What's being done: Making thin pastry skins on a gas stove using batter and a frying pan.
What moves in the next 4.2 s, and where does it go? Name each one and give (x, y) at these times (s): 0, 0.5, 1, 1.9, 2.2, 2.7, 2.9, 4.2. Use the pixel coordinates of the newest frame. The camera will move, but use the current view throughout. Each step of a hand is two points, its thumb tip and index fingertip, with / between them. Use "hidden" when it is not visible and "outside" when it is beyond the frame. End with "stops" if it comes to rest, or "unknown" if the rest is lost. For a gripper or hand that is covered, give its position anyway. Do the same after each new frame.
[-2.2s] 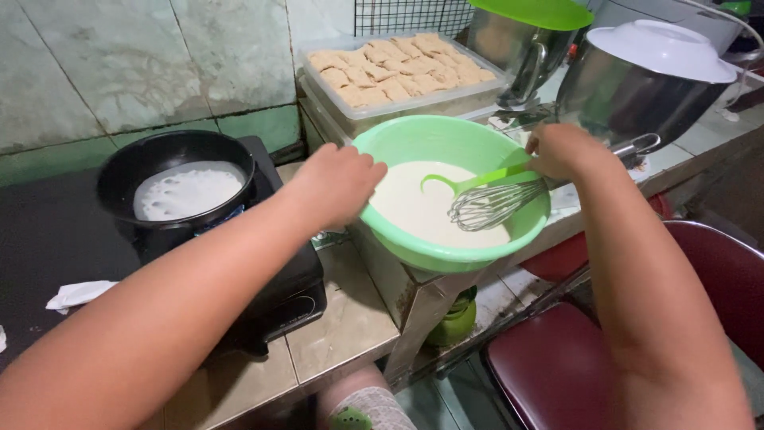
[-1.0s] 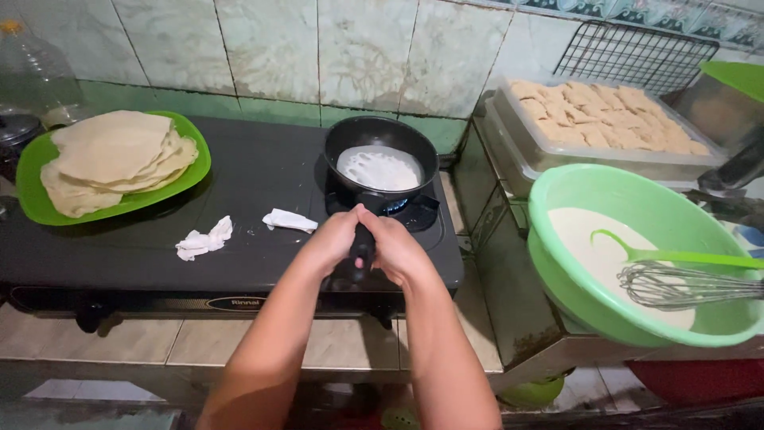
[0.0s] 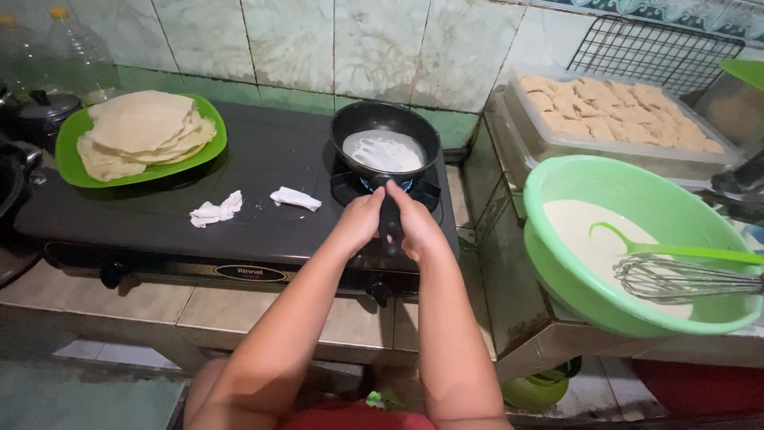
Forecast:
black frying pan: (384, 148) (389, 151) (393, 152) (403, 158) (404, 145) stops
green plate with stacked pastry skins: (142, 142) (142, 142) (142, 142) (142, 142) (142, 142) (142, 142) (142, 142) (239, 210)
left hand: (381, 187)/(393, 212) (394, 190)/(406, 213) (406, 197)/(412, 221) (402, 198)/(412, 218) (364, 197)/(376, 217) (186, 177)/(176, 162) (117, 167)/(97, 144) (176, 252)/(177, 243)
right hand: (390, 184)/(379, 206) (401, 193)/(392, 214) (414, 197)/(406, 217) (416, 194)/(401, 211) (437, 230)/(416, 246) (253, 182)/(256, 168) (235, 145)/(249, 137) (310, 227)/(309, 220)

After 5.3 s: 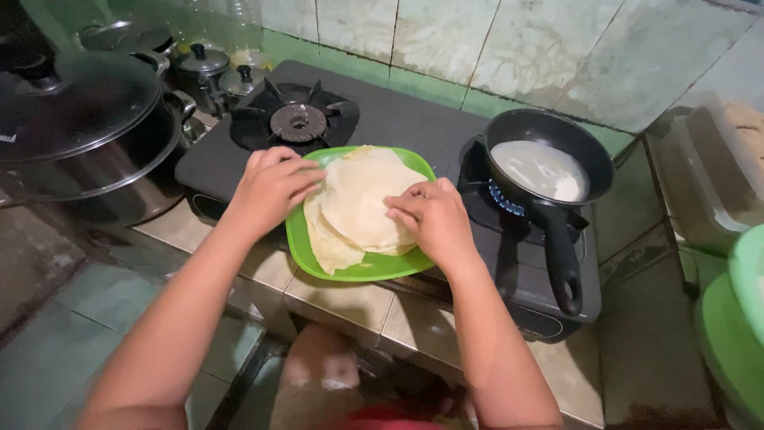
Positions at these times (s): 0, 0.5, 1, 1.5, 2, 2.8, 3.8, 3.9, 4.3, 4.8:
thin round pastry skin: (368, 195) (367, 193) (375, 186) (379, 176) (380, 159) (414, 120) (383, 171) (381, 176) (380, 194) (375, 199)
left hand: (315, 190)/(322, 173) (319, 184)/(336, 174) (339, 172)/(343, 164) (348, 157)/(352, 153) (360, 133)/(359, 132) (404, 70)/(399, 65) (353, 186)/(351, 184) (350, 200)/(349, 196) (338, 231)/(338, 223) (357, 155)/(347, 162)
right hand: (391, 215)/(389, 200) (393, 212)/(389, 201) (381, 208)/(382, 196) (382, 196)/(384, 193) (407, 153)/(408, 154) (454, 92)/(458, 98) (417, 184)/(419, 182) (417, 195)/(418, 193) (418, 213)/(414, 205) (401, 155)/(408, 157)

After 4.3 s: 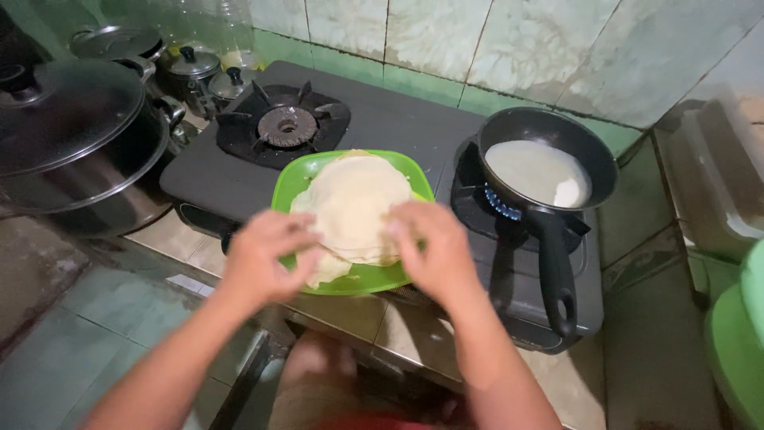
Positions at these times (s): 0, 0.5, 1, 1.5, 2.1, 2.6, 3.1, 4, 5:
thin round pastry skin: (357, 203) (363, 203) (362, 201) (357, 194) (351, 206) (354, 203) (357, 197) (356, 205) (266, 87)
left hand: (313, 244)/(314, 235) (341, 160)/(333, 166) (336, 164)/(331, 154) (324, 160)/(323, 160) (321, 163)/(322, 163) (333, 151)/(332, 156) (327, 148)/(327, 148) (335, 159)/(329, 158) (279, 222)/(262, 231)
right hand: (395, 224)/(392, 215) (388, 158)/(396, 159) (382, 146)/(385, 146) (391, 144)/(391, 145) (389, 157)/(388, 158) (394, 151)/(392, 154) (409, 148)/(405, 149) (392, 161)/(398, 158) (435, 222)/(446, 234)

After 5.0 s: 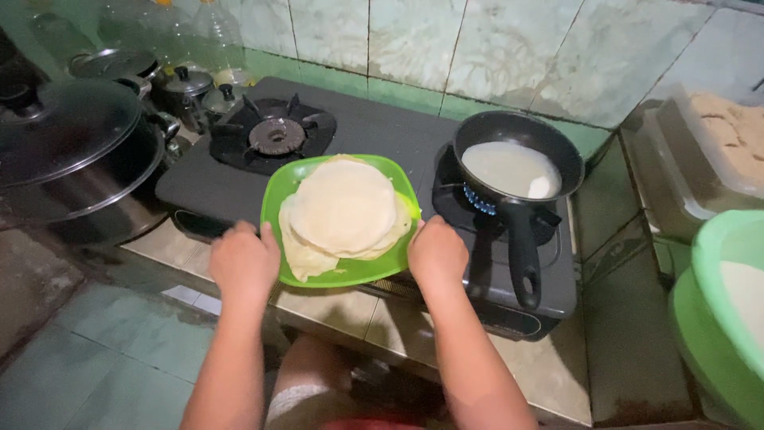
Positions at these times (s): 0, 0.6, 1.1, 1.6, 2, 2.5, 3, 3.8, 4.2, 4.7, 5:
green plate with stacked pastry skins: (341, 221) (328, 199) (265, 113) (269, 121) (254, 126) stops
left hand: (270, 225)/(254, 235) (256, 212)/(247, 221) (199, 122)/(187, 131) (206, 128)/(198, 139) (292, 89)/(286, 83) (415, 173)/(413, 139) (426, 178)/(429, 155) (422, 176)/(422, 177) (414, 184)/(413, 191) (416, 183)/(414, 189) (404, 187)/(422, 166)
right hand: (420, 222)/(432, 233) (410, 211)/(414, 223) (339, 129)/(343, 136) (335, 131)/(342, 138) (274, 133)/(274, 122) (647, 201)/(665, 181) (617, 210)/(618, 197) (604, 220)/(598, 219) (605, 223)/(600, 222) (604, 225)/(607, 219) (590, 235)/(598, 220)

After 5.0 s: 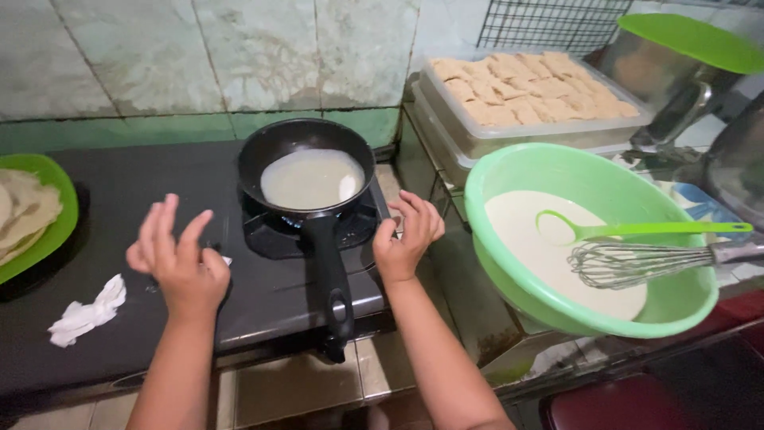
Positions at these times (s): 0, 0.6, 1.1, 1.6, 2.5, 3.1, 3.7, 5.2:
left hand: (198, 243)/(206, 214) (207, 253)/(220, 248) (215, 251)/(220, 253) (226, 238)/(229, 244) (197, 246)/(213, 227) (199, 245)/(212, 229) (192, 248)/(209, 235) (189, 260)/(197, 250)
right hand: (395, 219)/(394, 205) (394, 229)/(391, 238) (392, 227)/(385, 230) (388, 214)/(384, 212) (391, 209)/(392, 209) (394, 214)/(396, 215) (393, 220)/(383, 217) (396, 226)/(395, 222)

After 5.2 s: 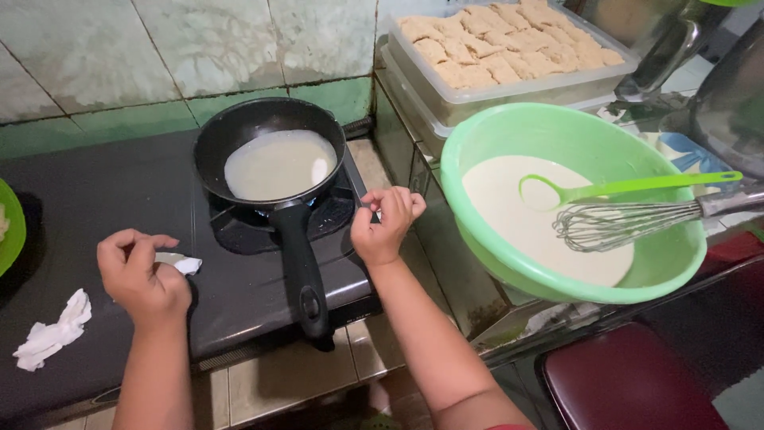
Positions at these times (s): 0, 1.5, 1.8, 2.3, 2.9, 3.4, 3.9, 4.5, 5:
green plastic ladle: (617, 188) (617, 188) (617, 188) (617, 188) (617, 188) (617, 188) (583, 180) (553, 161) (563, 211)
left hand: (150, 265)/(157, 254) (189, 244)/(188, 256) (185, 243)/(181, 251) (143, 243)/(156, 232) (164, 236)/(178, 226) (520, 255)/(528, 216) (471, 169)/(469, 152) (476, 175)/(473, 146) (474, 177)/(483, 153)
right hand: (369, 207)/(367, 203) (359, 198)/(359, 196) (356, 201)/(355, 200) (365, 201)/(364, 197) (365, 197)/(364, 191) (515, 157)/(514, 133) (638, 185)/(630, 173) (590, 165)/(570, 155) (595, 213)/(579, 202)

